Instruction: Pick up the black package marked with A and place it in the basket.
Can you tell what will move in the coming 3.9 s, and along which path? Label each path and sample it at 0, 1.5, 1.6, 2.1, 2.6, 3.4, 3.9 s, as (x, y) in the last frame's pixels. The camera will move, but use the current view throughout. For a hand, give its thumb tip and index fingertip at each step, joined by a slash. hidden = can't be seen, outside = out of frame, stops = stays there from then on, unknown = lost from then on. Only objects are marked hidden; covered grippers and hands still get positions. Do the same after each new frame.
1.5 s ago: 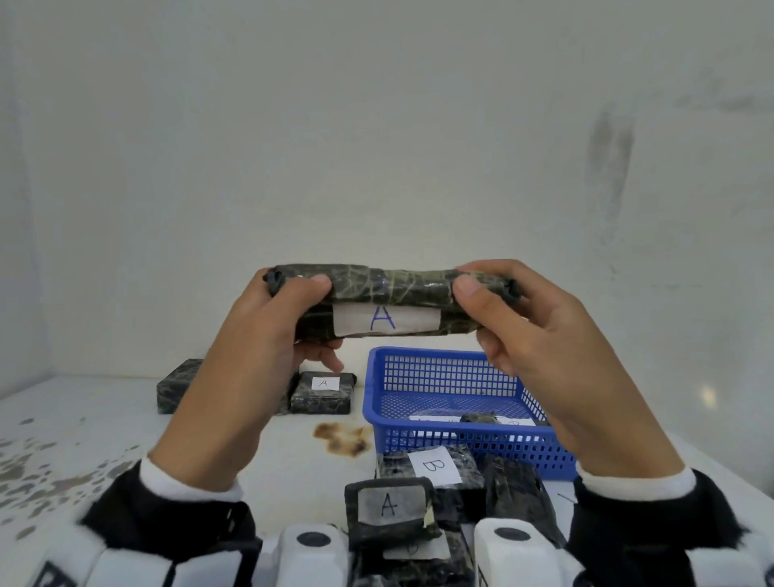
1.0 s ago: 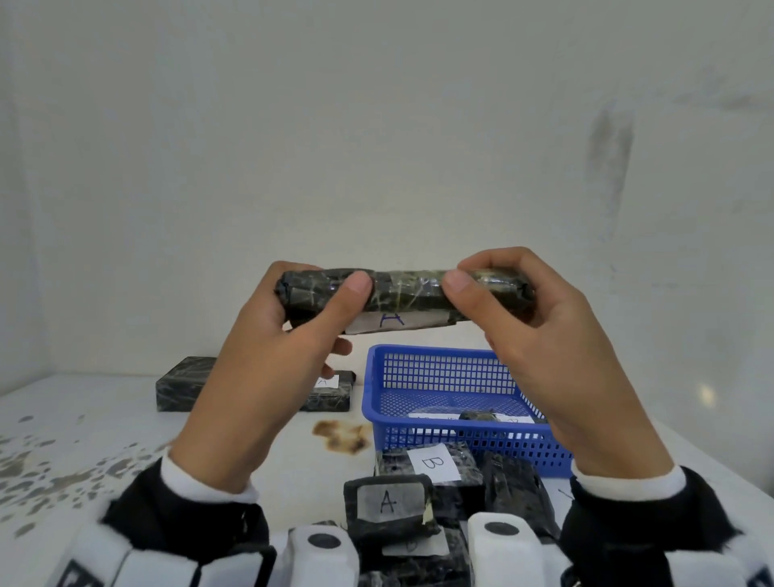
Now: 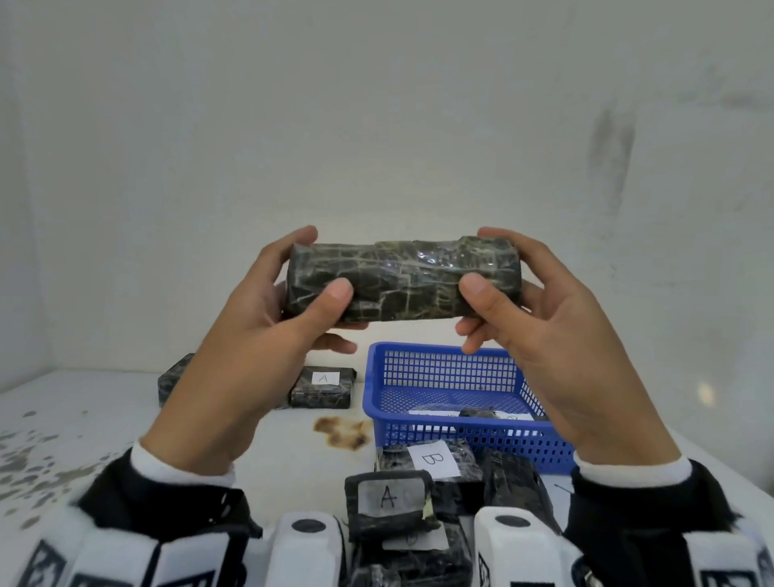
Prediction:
slim black package with white A label: (404, 280) (409, 292) (412, 294) (387, 285) (393, 296) (398, 291) (391, 303)
left hand: (345, 286)/(324, 230) (379, 287)/(343, 269) (382, 288)/(345, 273) (326, 263)/(330, 258) (339, 263)/(343, 289) (372, 289)/(315, 242) (323, 278)/(322, 263)
right hand: (472, 282)/(472, 230) (426, 302)/(465, 254) (438, 288)/(467, 257) (464, 262)/(445, 263) (456, 260)/(447, 287) (447, 277)/(471, 226) (455, 272)/(453, 276)

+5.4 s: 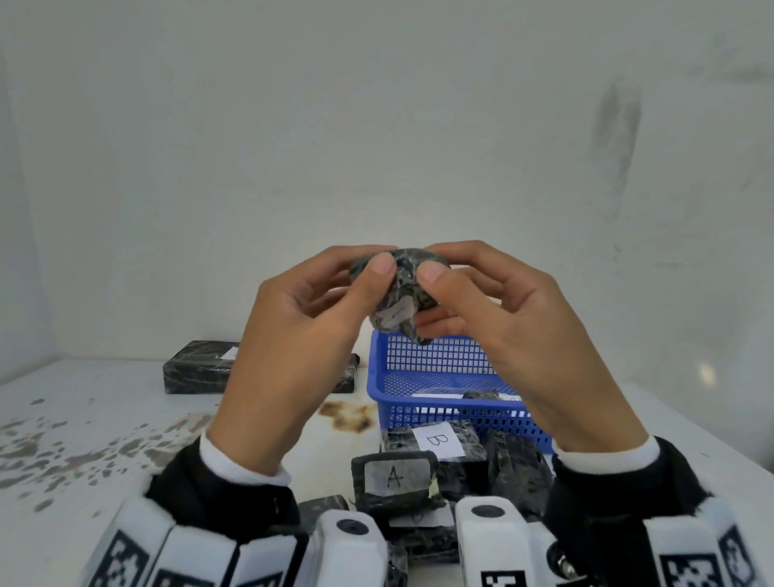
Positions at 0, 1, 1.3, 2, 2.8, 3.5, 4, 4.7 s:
slim black package with white A label: (400, 290) (400, 282) (405, 286) (405, 299) (406, 293) (399, 288) (396, 301) (395, 319)
left hand: (403, 268)/(411, 261) (387, 285)/(384, 246) (389, 286)/(388, 260) (388, 277)/(390, 256) (386, 273)/(402, 279) (386, 286)/(361, 239) (393, 279)/(390, 257) (395, 272)/(404, 270)
right hand: (425, 276)/(407, 268) (395, 291)/(400, 253) (412, 277)/(404, 267) (421, 270)/(413, 244) (425, 280)/(405, 279) (395, 330)/(430, 203) (397, 294)/(399, 262) (395, 289)/(381, 281)

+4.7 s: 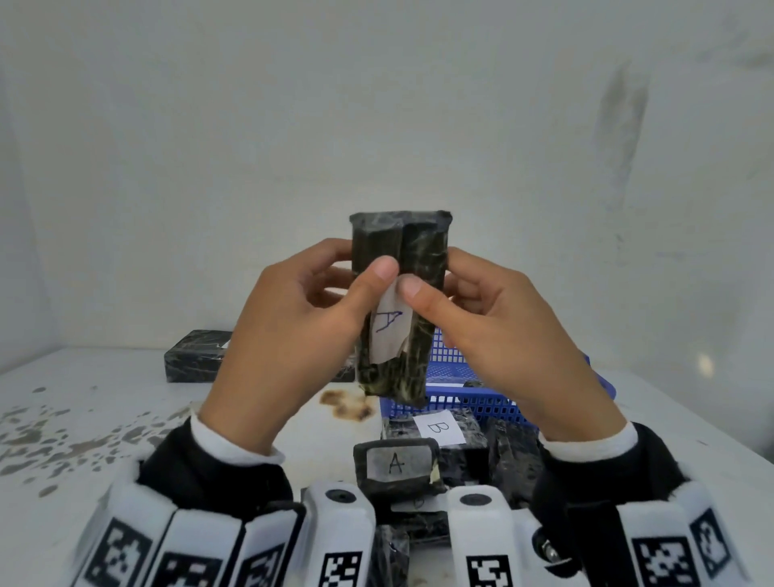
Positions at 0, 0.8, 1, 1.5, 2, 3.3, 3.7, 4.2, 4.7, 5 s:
slim black package with white A label: (399, 305) (406, 340) (394, 322) (392, 313) (376, 249) (457, 299) (500, 337) (500, 377) stops
left hand: (399, 256)/(408, 255) (394, 279)/(392, 264) (385, 280)/(383, 257) (404, 261)/(387, 243) (279, 223)/(293, 185) (395, 276)/(380, 295) (390, 330)/(368, 334) (395, 367)/(369, 332) (395, 359)/(373, 331) (389, 338)/(367, 345)
right hand: (399, 275)/(384, 267) (405, 258)/(378, 259) (401, 266)/(376, 257) (406, 255)/(378, 256) (448, 259)/(458, 207) (528, 276)/(537, 257) (548, 326)/(561, 320) (542, 364)/(529, 360) (534, 371)/(525, 373) (516, 342)/(513, 347)

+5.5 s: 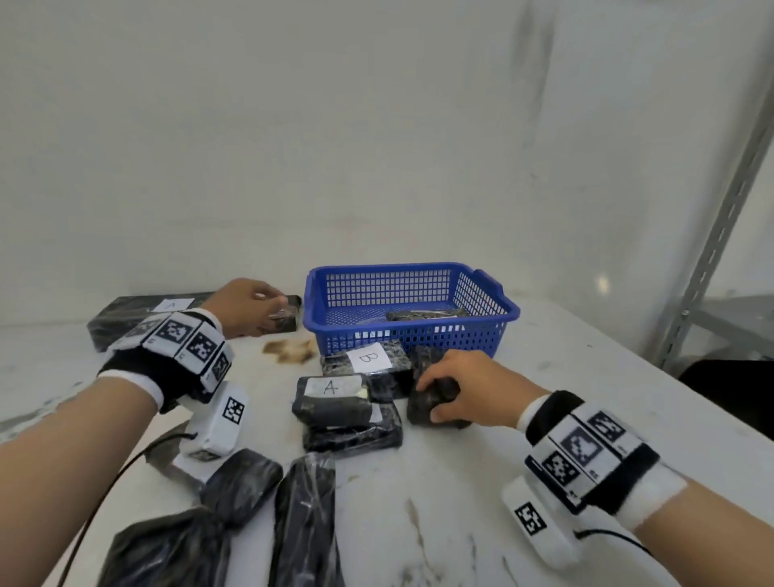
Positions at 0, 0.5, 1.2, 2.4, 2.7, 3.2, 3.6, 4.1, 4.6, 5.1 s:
thick black package with yellow A label: (437, 390) (393, 236) (301, 189) (314, 197) (312, 194) (301, 189) (305, 190) stops
left hand: (286, 297)/(284, 300) (295, 263)/(297, 236) (249, 204)/(227, 135) (291, 208)/(256, 150) (289, 205)/(259, 145) (280, 200)/(241, 129) (288, 205)/(244, 140) (289, 198)/(245, 145) (300, 197)/(252, 151) (289, 194)/(250, 148)
right hand: (427, 415)/(411, 386) (445, 202)/(428, 212) (343, 212)/(346, 155) (334, 196)/(347, 154) (326, 190)/(340, 149) (338, 187)/(339, 145) (335, 192)/(339, 148) (336, 190)/(341, 146) (332, 199)/(348, 146) (340, 179)/(348, 142)

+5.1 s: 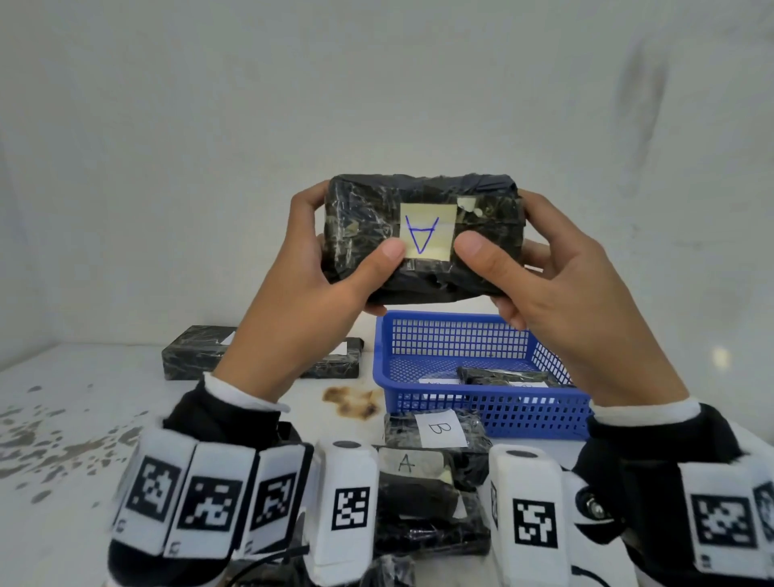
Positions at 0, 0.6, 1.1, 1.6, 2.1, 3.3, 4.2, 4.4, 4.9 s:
thick black package with yellow A label: (423, 237) (415, 253) (418, 263) (404, 244) (399, 245) (409, 243) (412, 267) (409, 265) (415, 260)
left hand: (398, 241)/(358, 188) (361, 228)/(361, 220) (411, 232)/(366, 223) (381, 223)/(368, 212) (367, 244)/(359, 217) (361, 250)/(340, 224) (390, 233)/(366, 223) (409, 254)/(357, 219) (360, 209)/(360, 218)
right hand: (468, 227)/(469, 185) (475, 212)/(453, 207) (455, 227)/(447, 226) (453, 233)/(476, 161) (452, 264)/(447, 205) (451, 243)/(453, 190) (456, 228)/(454, 238) (429, 262)/(448, 231) (443, 240)/(470, 166)

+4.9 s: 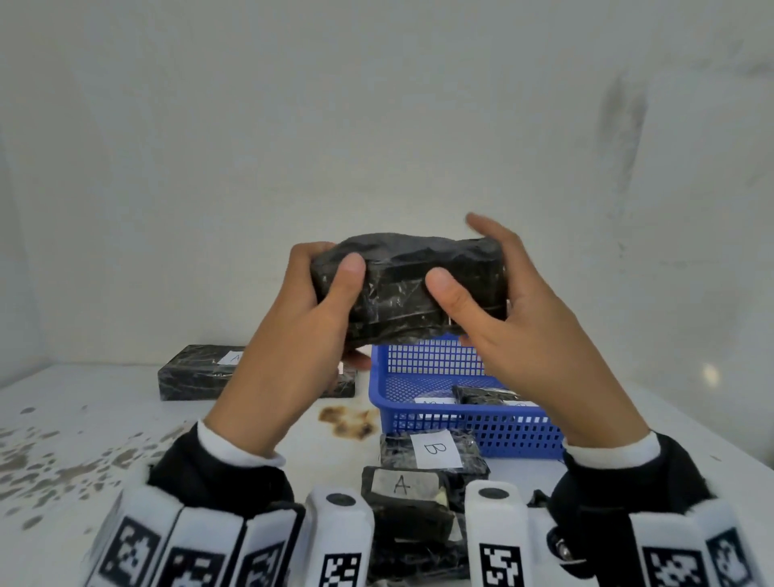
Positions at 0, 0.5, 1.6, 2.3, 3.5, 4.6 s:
thick black package with yellow A label: (409, 287) (402, 288) (399, 276) (399, 295) (403, 300) (383, 276)
left hand: (356, 240)/(356, 247) (348, 251)/(361, 259) (380, 284)/(353, 240) (345, 247)/(344, 260) (395, 293)/(391, 238) (374, 281)/(340, 239)
right hand: (434, 270)/(459, 200) (454, 253)/(436, 268) (445, 264)/(457, 186) (461, 244)/(438, 281) (442, 282)/(425, 220) (401, 309)/(428, 248)

